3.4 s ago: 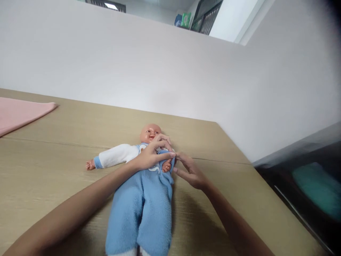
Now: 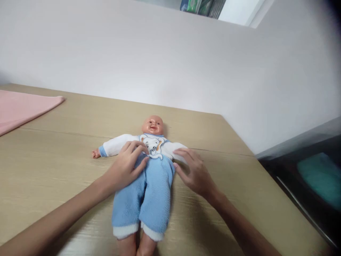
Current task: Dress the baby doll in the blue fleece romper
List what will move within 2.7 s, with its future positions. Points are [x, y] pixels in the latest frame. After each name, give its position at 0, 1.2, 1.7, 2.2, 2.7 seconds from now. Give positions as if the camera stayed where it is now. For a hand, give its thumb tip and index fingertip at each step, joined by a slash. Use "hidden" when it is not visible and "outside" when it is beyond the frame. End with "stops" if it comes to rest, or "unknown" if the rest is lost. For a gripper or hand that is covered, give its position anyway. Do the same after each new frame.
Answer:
left hand: [147, 155]/[149, 154] [137, 164]/[140, 156] [170, 163]/[171, 153] [177, 153]/[179, 147] [158, 126]/[155, 124]
right hand: [177, 161]/[175, 151] [175, 159]/[174, 157] [192, 164]/[194, 150] [189, 166]/[189, 150] [163, 163]/[160, 155]

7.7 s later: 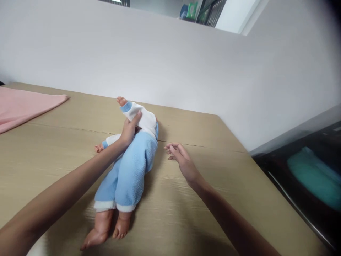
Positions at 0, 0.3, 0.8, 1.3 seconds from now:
baby doll in blue fleece romper: [136, 151] [140, 155] [149, 161] [147, 160]
left hand: [142, 110]/[142, 114] [156, 117]/[154, 118] [162, 145]/[162, 134] [135, 139]/[134, 145]

